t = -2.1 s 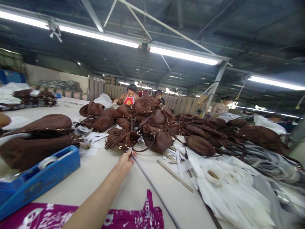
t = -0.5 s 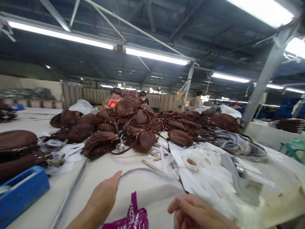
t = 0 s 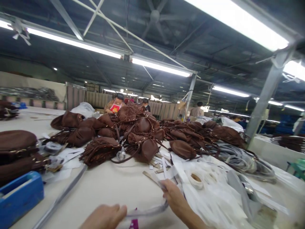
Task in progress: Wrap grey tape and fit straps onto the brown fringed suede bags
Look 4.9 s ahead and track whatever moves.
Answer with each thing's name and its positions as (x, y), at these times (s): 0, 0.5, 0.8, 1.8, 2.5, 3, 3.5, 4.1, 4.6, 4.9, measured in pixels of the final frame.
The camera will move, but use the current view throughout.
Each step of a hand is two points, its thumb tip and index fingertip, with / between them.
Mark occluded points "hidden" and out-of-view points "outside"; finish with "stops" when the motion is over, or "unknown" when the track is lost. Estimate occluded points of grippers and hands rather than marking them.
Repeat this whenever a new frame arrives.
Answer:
grey wrapped strap: (150, 212) (109, 197) (111, 199) (139, 193) (141, 201) (143, 206) (145, 200) (147, 204) (152, 206) (153, 198)
left hand: (114, 211)/(123, 212) (135, 200)/(143, 190) (144, 188)/(144, 191) (130, 197)/(136, 195) (138, 201)/(141, 201) (136, 209)/(139, 210) (141, 213)/(142, 208) (143, 214)/(146, 209) (146, 218)/(149, 213) (150, 221)/(151, 209)
right hand: (162, 185)/(160, 189) (150, 183)/(149, 187) (145, 179)/(144, 180) (147, 193)/(143, 199) (144, 205)/(142, 206) (147, 211)/(143, 212) (151, 209)/(146, 208) (151, 213)/(146, 214) (156, 213)/(152, 217) (157, 214)/(151, 211)

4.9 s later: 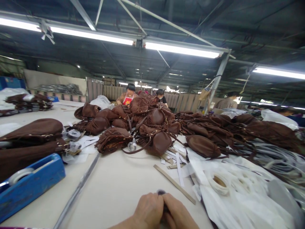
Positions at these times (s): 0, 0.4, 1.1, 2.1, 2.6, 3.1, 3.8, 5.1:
grey wrapped strap: (162, 195) (162, 194) (161, 193) (165, 188) (166, 194) (169, 203) (166, 197) (169, 204)
right hand: (166, 212)/(159, 207) (168, 206)/(162, 214) (172, 214)/(158, 188) (175, 206)/(164, 181) (173, 203)/(170, 209) (178, 212)/(174, 217) (173, 215)/(169, 216) (174, 216)/(171, 217)

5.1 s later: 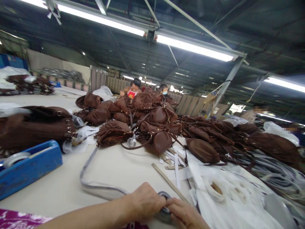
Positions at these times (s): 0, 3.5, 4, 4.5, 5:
grey wrapped strap: (165, 205) (154, 199) (153, 196) (143, 189) (143, 197)
brown fringed suede bag: (113, 132) (112, 136) stops
left hand: (154, 214)/(159, 210) (151, 216)/(150, 216) (151, 213)/(148, 212) (141, 211)/(145, 205) (143, 196)/(140, 199)

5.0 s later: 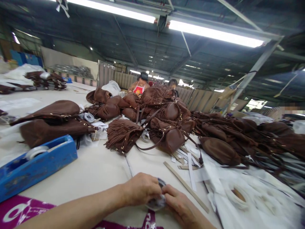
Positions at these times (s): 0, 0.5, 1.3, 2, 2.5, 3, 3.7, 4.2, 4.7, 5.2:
grey wrapped strap: (158, 198) (161, 204) (160, 185) (158, 193) (156, 195) (158, 195) (159, 189) (161, 189) (162, 188) (157, 183)
brown fringed suede bag: (123, 135) (127, 135) (125, 135) (125, 136) (125, 137) (125, 136) (126, 136) (128, 135) (128, 139) (123, 140)
left hand: (158, 197)/(155, 199) (161, 196)/(161, 198) (157, 204)/(163, 203) (156, 188)/(154, 191) (157, 186)/(157, 188) (155, 191)/(154, 192) (149, 188)/(157, 192) (157, 191)/(154, 191) (158, 204)/(161, 203) (159, 205)/(160, 197)
right hand: (163, 202)/(159, 208) (167, 204)/(158, 203) (167, 205)/(156, 189) (166, 203)/(157, 189) (167, 203)/(157, 191) (166, 202)/(157, 194) (165, 202)/(158, 195) (165, 201)/(160, 200) (168, 199)/(161, 203) (171, 215)/(156, 183)

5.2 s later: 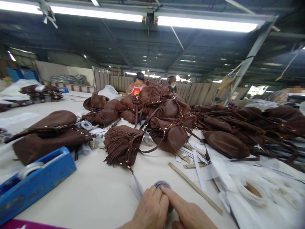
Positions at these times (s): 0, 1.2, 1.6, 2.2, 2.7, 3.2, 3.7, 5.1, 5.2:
grey wrapped strap: (163, 188) (166, 200) (160, 192) (149, 148) (147, 148) (149, 149) (154, 156) (144, 159) (144, 159)
brown fringed suede bag: (123, 145) (123, 151) (122, 152) (117, 147) stops
long beige strip: (195, 188) (195, 188) (195, 188) (195, 188) (195, 188) (195, 188) (195, 188) (195, 188) (183, 176)
left hand: (167, 212)/(167, 203) (163, 213)/(160, 212) (158, 202)/(160, 198) (147, 159)/(148, 159) (143, 161)/(146, 160) (145, 160)/(149, 159) (149, 168)/(155, 168) (146, 156)/(147, 166) (146, 155)/(147, 165)
right hand: (181, 223)/(161, 189) (167, 215)/(167, 212) (171, 202)/(162, 197) (161, 148)/(161, 157) (146, 153)/(145, 151) (149, 156)/(149, 149) (154, 166)/(153, 155) (189, 171)/(190, 173) (190, 180)/(189, 180)

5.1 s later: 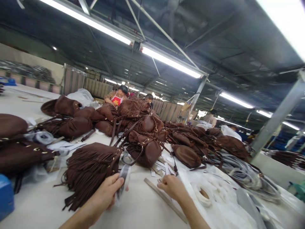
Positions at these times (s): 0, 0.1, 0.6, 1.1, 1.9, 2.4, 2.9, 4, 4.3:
grey wrapped strap: (123, 179) (124, 179) (125, 179) (128, 184) (128, 183) (128, 183) (130, 187) (124, 185) (129, 187)
long beige strip: (165, 200) (159, 192) (151, 201) (142, 205) (133, 211) (131, 226) (135, 206) (132, 214) (135, 214)
left hand: (127, 175)/(125, 186) (127, 174)/(126, 185) (127, 177)/(126, 182) (128, 185)/(131, 179) (128, 186)/(130, 175) (125, 194)/(126, 194) (129, 195)/(130, 194) (126, 187)/(125, 188) (130, 194)/(131, 190)
right hand: (163, 185)/(164, 188) (164, 194)/(163, 194) (150, 191)/(152, 199) (139, 195)/(143, 202) (130, 187)/(130, 193) (136, 209)/(133, 206) (134, 208)/(133, 197) (169, 190)/(170, 189) (135, 200)/(136, 204)

